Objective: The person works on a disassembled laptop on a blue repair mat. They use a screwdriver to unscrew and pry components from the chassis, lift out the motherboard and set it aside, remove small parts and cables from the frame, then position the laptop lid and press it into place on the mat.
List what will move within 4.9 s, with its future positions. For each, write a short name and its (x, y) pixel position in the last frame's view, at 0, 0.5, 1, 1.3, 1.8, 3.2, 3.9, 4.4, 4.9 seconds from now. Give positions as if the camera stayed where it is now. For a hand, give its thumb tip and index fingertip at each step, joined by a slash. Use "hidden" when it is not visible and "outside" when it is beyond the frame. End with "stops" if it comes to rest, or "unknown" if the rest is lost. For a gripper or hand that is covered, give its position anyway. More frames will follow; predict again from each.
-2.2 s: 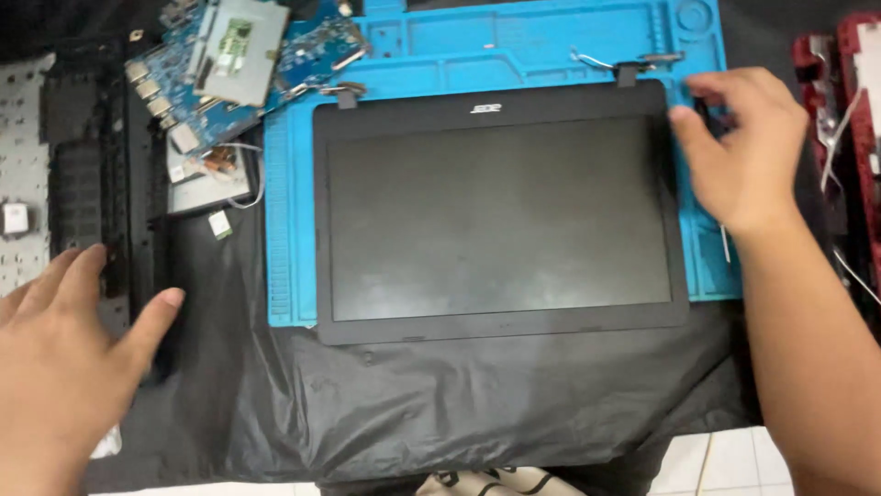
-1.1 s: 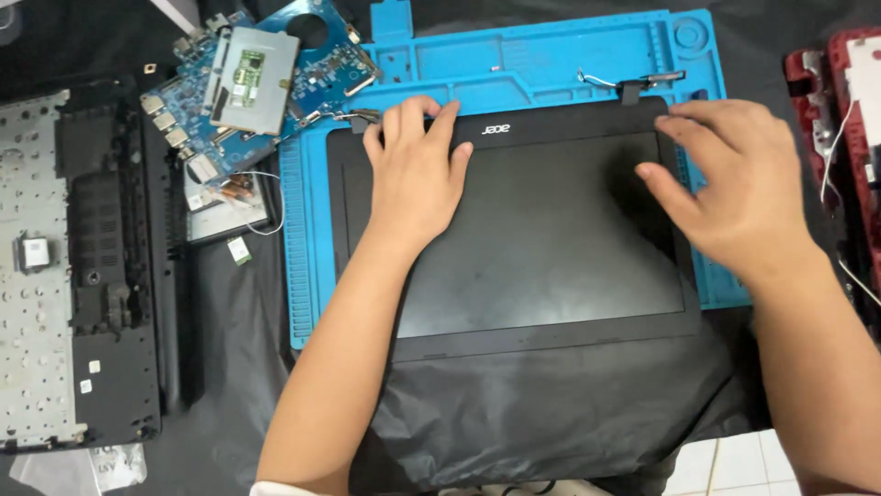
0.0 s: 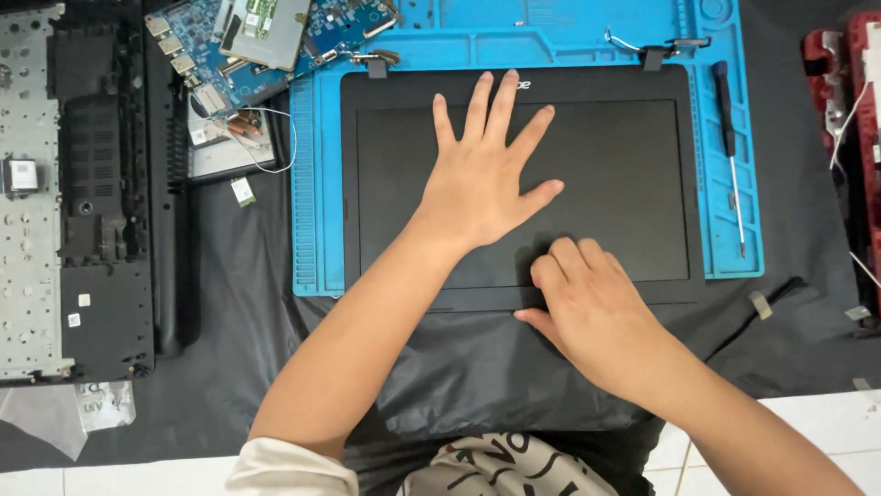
left hand: (555, 186)/(545, 106) (553, 185)/(542, 110) (554, 187)/(542, 109) (556, 187)/(545, 110) (561, 298)/(540, 260) (510, 319)/(515, 296) (514, 325)/(512, 294) (515, 332)/(502, 303) (524, 282)/(534, 225)
right hand: (525, 317)/(545, 283) (519, 322)/(531, 290) (506, 324)/(536, 289) (521, 330)/(541, 285) (570, 322)/(592, 284) (530, 326)/(539, 297) (534, 327)/(543, 290) (542, 330)/(562, 293) (588, 325)/(600, 290)

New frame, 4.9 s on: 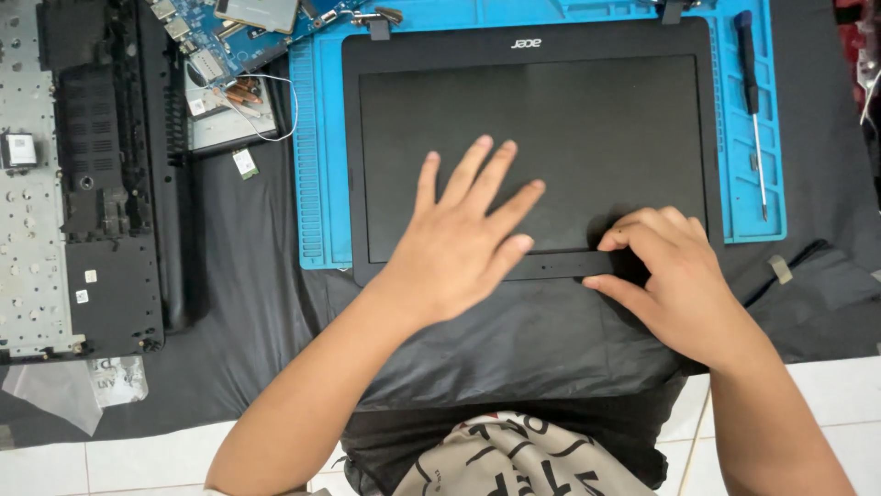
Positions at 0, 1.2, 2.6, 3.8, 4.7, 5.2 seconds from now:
left hand: (526, 243)/(535, 185) (522, 251)/(532, 181) (638, 199)/(655, 119) (634, 197)/(650, 119) (630, 195)/(642, 121) (628, 200)/(642, 125)
right hand: (593, 287)/(605, 250) (596, 285)/(600, 246) (615, 278)/(674, 248) (721, 176)/(749, 129) (687, 73)/(714, 49) (694, 73)/(715, 60)

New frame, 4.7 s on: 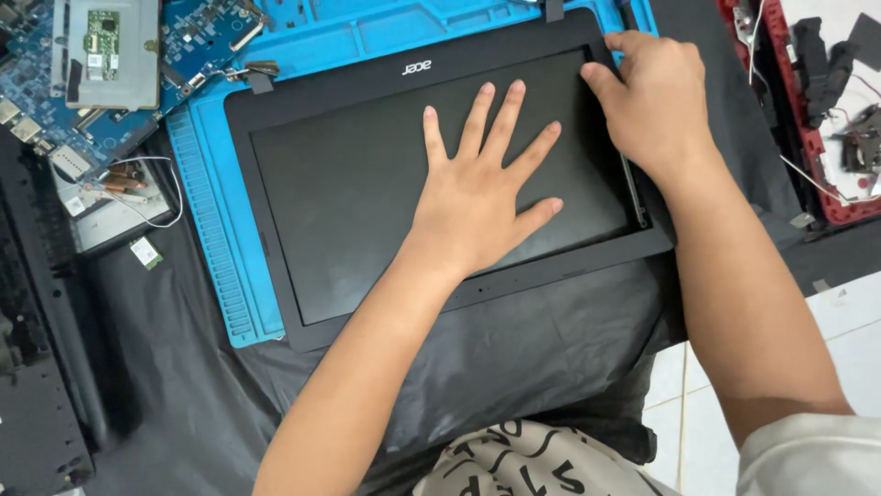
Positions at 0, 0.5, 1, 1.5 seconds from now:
black Acer laptop screen bezel: (446, 179) (445, 179) (463, 175) (435, 199)
left hand: (557, 204)/(554, 127) (556, 208)/(555, 130) (556, 209)/(553, 132) (466, 242)/(460, 208)
right hand: (590, 69)/(610, 42) (596, 69)/(613, 53) (588, 64)/(605, 31) (492, 287)/(494, 249)

